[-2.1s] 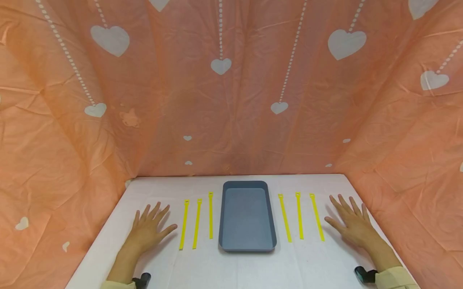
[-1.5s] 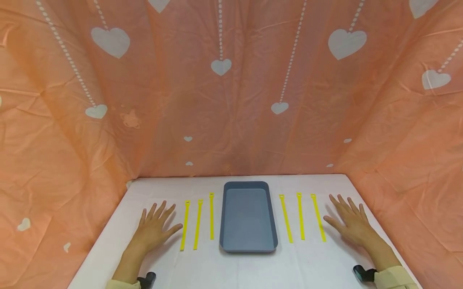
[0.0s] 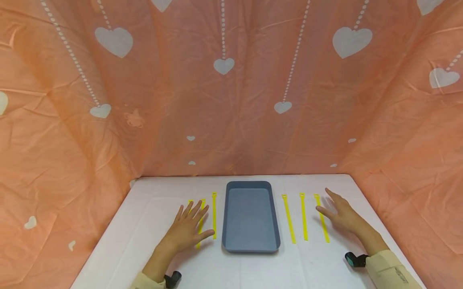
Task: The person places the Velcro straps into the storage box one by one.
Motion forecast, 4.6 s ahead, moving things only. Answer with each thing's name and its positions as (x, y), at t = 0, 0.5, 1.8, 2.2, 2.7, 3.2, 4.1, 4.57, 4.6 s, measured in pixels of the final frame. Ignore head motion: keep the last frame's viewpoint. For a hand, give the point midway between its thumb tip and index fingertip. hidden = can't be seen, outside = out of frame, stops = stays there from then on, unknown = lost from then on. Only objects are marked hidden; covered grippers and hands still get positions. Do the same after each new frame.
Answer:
left hand: (208, 219) (218, 223) (230, 230) (232, 230) unknown
right hand: (319, 200) (318, 200) (317, 199) (316, 200) (317, 201) (316, 201) (312, 196) stops

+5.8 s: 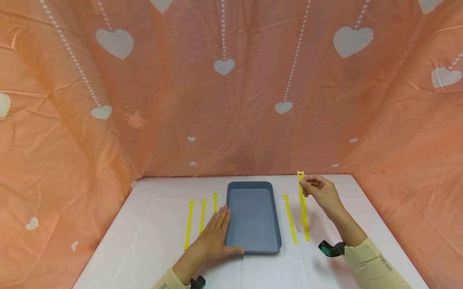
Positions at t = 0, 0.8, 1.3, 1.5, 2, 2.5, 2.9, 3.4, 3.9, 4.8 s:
yellow Velcro strap: (302, 201) (282, 203) (267, 207) (260, 208) (249, 209) (243, 209) (239, 210) (236, 216) (233, 218) (231, 220)
right hand: (298, 182) (279, 187) (265, 190) (258, 192) (246, 193) (240, 192) (237, 192) (234, 198) (231, 201) (231, 205)

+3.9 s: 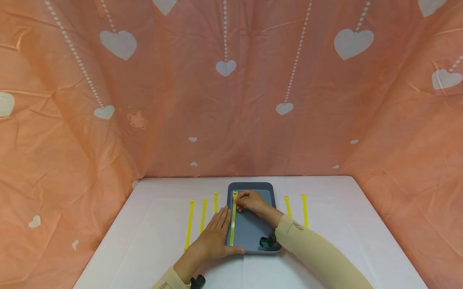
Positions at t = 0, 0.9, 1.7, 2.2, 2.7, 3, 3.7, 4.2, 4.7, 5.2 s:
right hand: (232, 202) (231, 205) (232, 205) (231, 205) (234, 203) (239, 199) (254, 197) (268, 192) (283, 192) (297, 194)

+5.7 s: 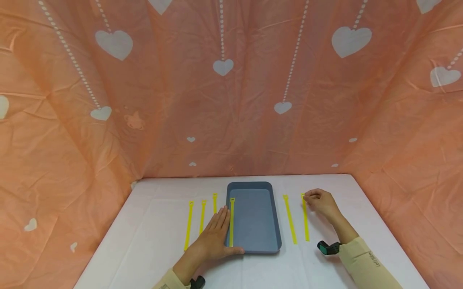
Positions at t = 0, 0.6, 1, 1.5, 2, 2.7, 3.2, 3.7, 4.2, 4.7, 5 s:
yellow Velcro strap: (305, 217) (305, 217) (305, 217) (305, 217) (306, 217) (307, 217) (307, 217) (307, 216) (307, 212) (306, 210) (305, 207)
right hand: (303, 198) (305, 202) (304, 200) (303, 199) (302, 199) (302, 201) (302, 200) (303, 197) (304, 194) (303, 189) (301, 185)

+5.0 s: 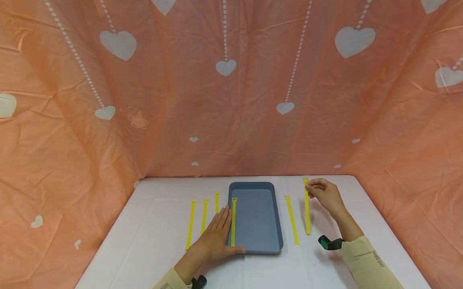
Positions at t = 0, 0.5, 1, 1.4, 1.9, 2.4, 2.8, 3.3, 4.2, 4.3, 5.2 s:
yellow Velcro strap: (307, 207) (301, 202) (285, 204) (274, 207) (262, 210) (252, 214) (248, 216) (245, 217) (240, 220) stops
right hand: (304, 185) (298, 181) (283, 182) (273, 186) (260, 190) (251, 194) (247, 196) (243, 197) (238, 204) stops

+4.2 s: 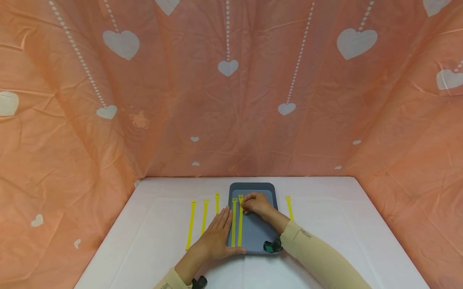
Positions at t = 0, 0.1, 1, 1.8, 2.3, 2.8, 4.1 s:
right hand: (238, 204) (238, 204) (239, 206) (239, 205) (239, 206) (240, 207) (257, 207)

